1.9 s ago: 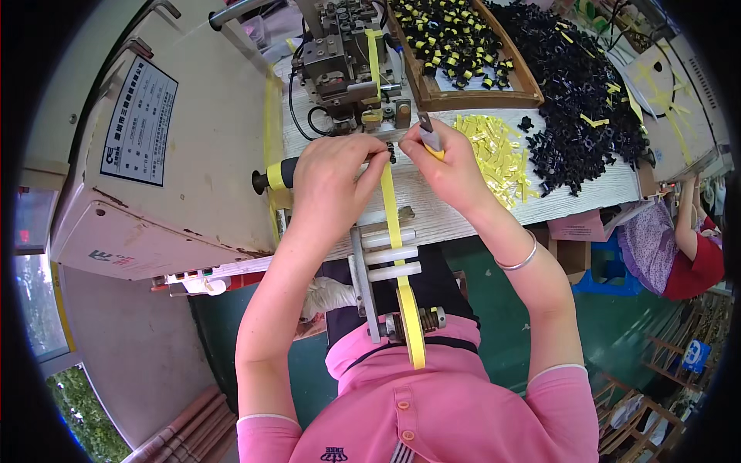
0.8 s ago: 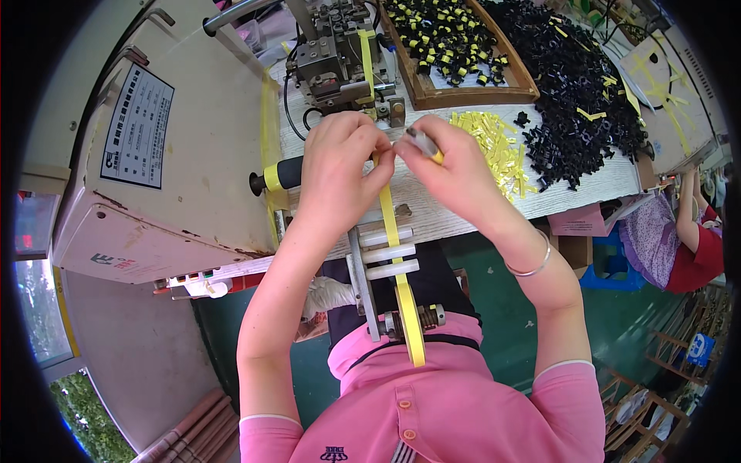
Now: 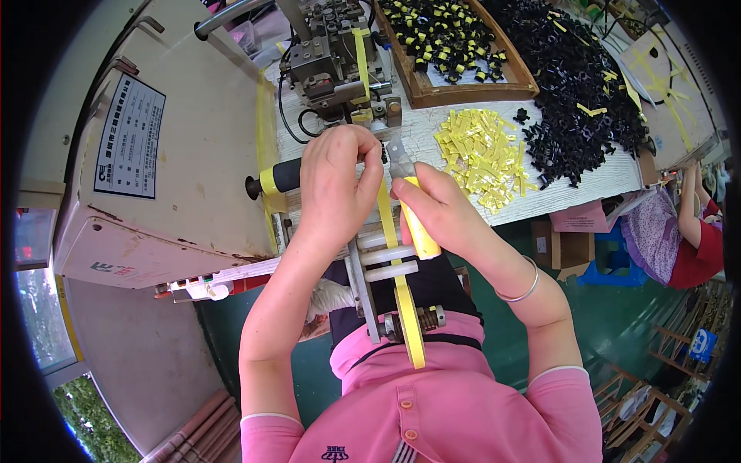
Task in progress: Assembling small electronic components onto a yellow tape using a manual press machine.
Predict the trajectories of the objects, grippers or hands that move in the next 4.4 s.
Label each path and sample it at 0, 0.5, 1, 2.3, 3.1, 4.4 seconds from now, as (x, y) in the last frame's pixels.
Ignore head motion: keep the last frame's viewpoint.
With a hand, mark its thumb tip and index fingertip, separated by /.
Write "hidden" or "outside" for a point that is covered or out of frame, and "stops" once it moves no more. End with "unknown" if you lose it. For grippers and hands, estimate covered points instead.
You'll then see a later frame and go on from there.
yellow utility knife: (411, 197) (402, 199) (391, 193) (475, 149) (521, 129) (493, 157)
left hand: (371, 151)/(365, 151) (360, 140)/(356, 138) (369, 153)/(367, 147) (332, 149)/(323, 175) (408, 166)/(398, 168) (459, 145)/(457, 123)
right hand: (393, 183)/(397, 197) (382, 182)/(383, 201) (376, 170)/(372, 186) (459, 157)/(461, 146) (486, 122)/(482, 115) (481, 164)/(494, 162)

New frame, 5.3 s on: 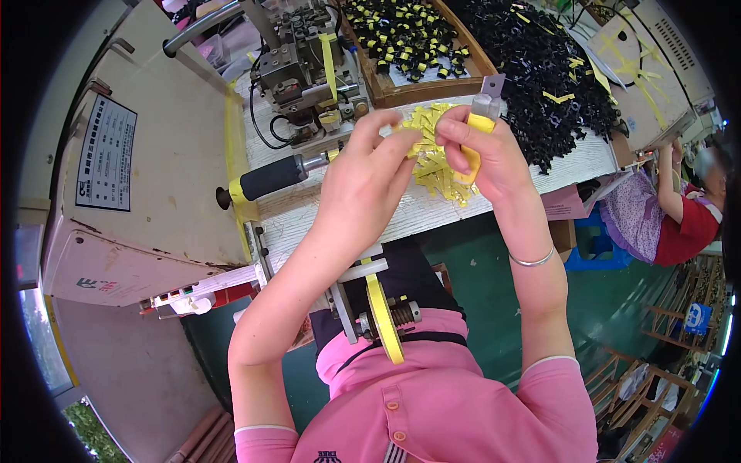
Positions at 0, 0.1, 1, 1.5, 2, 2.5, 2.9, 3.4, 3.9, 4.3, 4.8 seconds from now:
yellow utility knife: (478, 127) (475, 131) (412, 179) (389, 176) (384, 173) (384, 175) (402, 181) (400, 160) (387, 168) (396, 165) (408, 161)
short yellow tape strip: (417, 141) (414, 151) (367, 176) (354, 174) hidden hidden hidden hidden hidden hidden hidden
left hand: (402, 158)/(410, 133) (400, 158)/(406, 137) (357, 163)/(358, 159) (324, 163)/(332, 145) (321, 163)/(331, 146) (324, 159)/(330, 146) (328, 139)/(322, 150) (335, 158)/(331, 147) (334, 155)/(329, 155) (335, 155)/(329, 149) (345, 159)/(340, 153)
right hand: (444, 122)/(443, 128) (439, 127)/(438, 133) (369, 190)/(368, 184) (356, 180)/(355, 182) (352, 181)/(346, 180) (352, 181)/(344, 176) (375, 193)/(366, 188) (368, 157)/(363, 157) (363, 162)/(359, 158) (367, 166)/(366, 163) (378, 165)/(379, 156)

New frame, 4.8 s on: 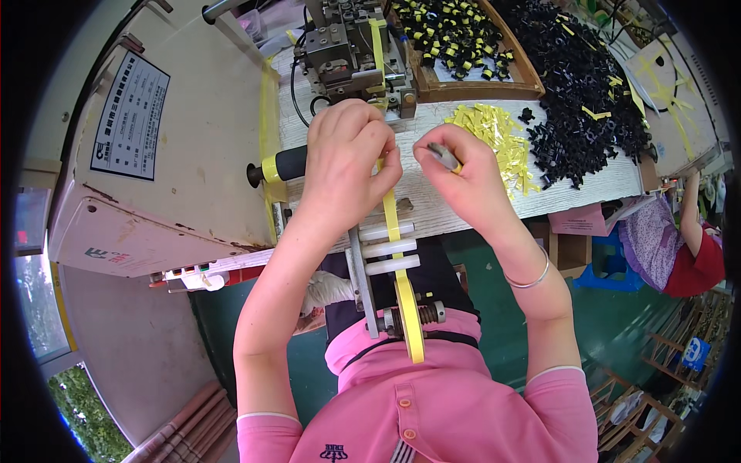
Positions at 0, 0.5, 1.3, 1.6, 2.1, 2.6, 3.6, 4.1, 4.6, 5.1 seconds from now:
yellow utility knife: (449, 161) (413, 196) (402, 199) (440, 191) (427, 171) (418, 161) (396, 165) (523, 108) (445, 131) (444, 145)
black plastic bobbin: (526, 116) (526, 116) (526, 116) (526, 116) (526, 116) (526, 116) (526, 116) (473, 127) (405, 146) (392, 142)
left hand: (387, 152)/(384, 144) (377, 151)/(373, 148) (364, 137)/(356, 141) (302, 134)/(299, 162) (376, 175)/(377, 130) (375, 169)/(378, 131) (343, 160)/(341, 133) (347, 155)/(348, 134) (361, 158)/(353, 142) (386, 150)/(386, 133)
right hand: (419, 161)/(421, 153) (406, 177)/(396, 200) (388, 177)/(386, 205) (426, 185)/(422, 195) (435, 180)/(432, 164) (439, 171)/(431, 162) (401, 168)/(393, 141) (518, 108)/(525, 102) (412, 132)/(405, 131) (409, 139)/(402, 147)

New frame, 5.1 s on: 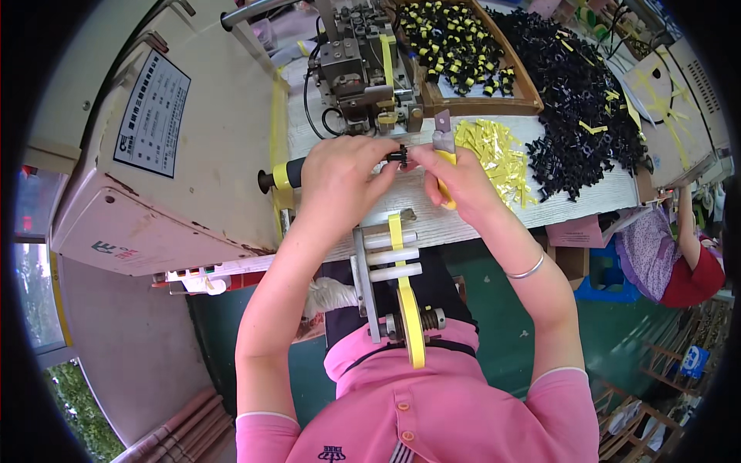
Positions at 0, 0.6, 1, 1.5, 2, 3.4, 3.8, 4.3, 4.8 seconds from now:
yellow utility knife: (446, 160) (428, 152) (414, 74) (419, 59) (430, 46) (432, 162) (444, 178) (426, 138) (441, 142)
left hand: (390, 164)/(391, 148) (386, 167)/(381, 149) (383, 166)/(378, 152) stops
right hand: (413, 154)/(406, 161) (398, 154)/(395, 156) (391, 85)/(398, 88) (396, 59)/(410, 71) (395, 34)/(388, 37) (402, 161)/(399, 165) (407, 177)/(402, 182) (395, 135)/(397, 133) (407, 140)/(410, 136)

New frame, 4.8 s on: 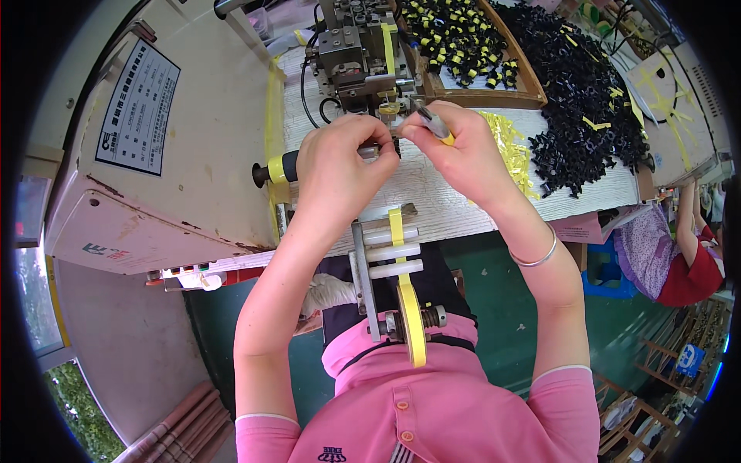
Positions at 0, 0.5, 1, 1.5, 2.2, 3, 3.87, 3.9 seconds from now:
yellow utility knife: (443, 134) (440, 146) (417, 145) (422, 138) (428, 185) (430, 173) (483, 172) (483, 173)
left hand: (385, 150)/(380, 146) (382, 152)/(379, 146) (381, 155)/(379, 149) (388, 149)/(380, 140) (387, 142)/(377, 140) (373, 147)/(362, 143) (366, 173)/(364, 165) (364, 184)/(362, 176)
right hand: (409, 131)/(411, 127) (410, 140)/(417, 135) (396, 141)/(405, 131) (400, 137)/(406, 125) (414, 154)/(400, 179) (401, 140)/(406, 171) (453, 158)/(452, 178) (453, 160)/(453, 182)

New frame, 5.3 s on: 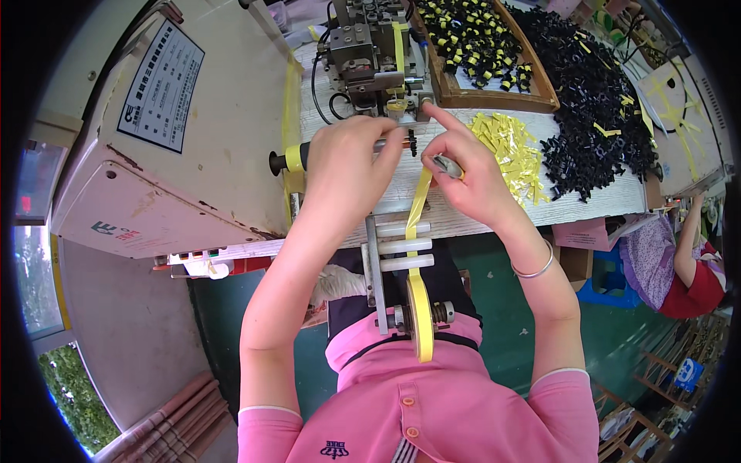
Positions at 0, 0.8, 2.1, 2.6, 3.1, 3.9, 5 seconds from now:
yellow utility knife: (453, 170) (429, 120) (437, 137) (448, 149) (456, 138) (453, 142) (451, 158)
left hand: (395, 136)/(389, 128) (394, 172)/(396, 165) (388, 158)/(391, 150) (401, 157)/(395, 148) (399, 147)/(396, 141) (399, 150)/(396, 143) (400, 159)/(398, 143)
right hand: (430, 163)/(430, 158) (404, 132)/(406, 128) (399, 135)/(398, 136) (406, 148)/(412, 142) (423, 134)/(425, 135) (423, 137)/(426, 141) (423, 148)/(426, 146)

